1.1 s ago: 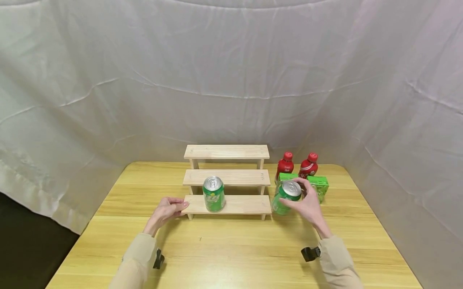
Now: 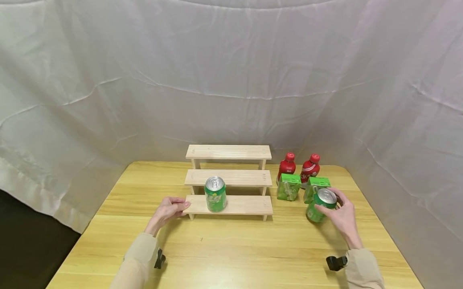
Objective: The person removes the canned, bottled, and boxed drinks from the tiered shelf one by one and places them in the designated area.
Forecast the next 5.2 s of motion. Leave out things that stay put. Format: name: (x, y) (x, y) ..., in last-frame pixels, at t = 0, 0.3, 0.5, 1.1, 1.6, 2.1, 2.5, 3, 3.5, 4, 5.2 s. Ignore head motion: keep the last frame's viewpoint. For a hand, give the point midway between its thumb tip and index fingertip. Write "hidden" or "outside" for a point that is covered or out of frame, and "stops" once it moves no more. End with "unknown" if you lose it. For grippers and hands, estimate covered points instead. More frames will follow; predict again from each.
right hand: (322, 197) (324, 198) (325, 197) (325, 198) (325, 197) (326, 191) (310, 183) (273, 179) (238, 182) (220, 185) (220, 186)

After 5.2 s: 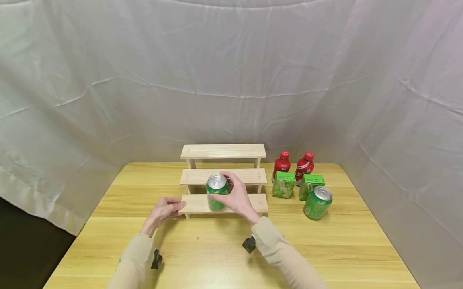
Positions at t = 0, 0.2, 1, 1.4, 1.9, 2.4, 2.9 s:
green soda can: (217, 192) (223, 191) (263, 186) (282, 188) (288, 197) stops
right hand: (215, 185) (221, 184) (264, 178) (283, 181) (290, 189) (291, 192) (291, 193)

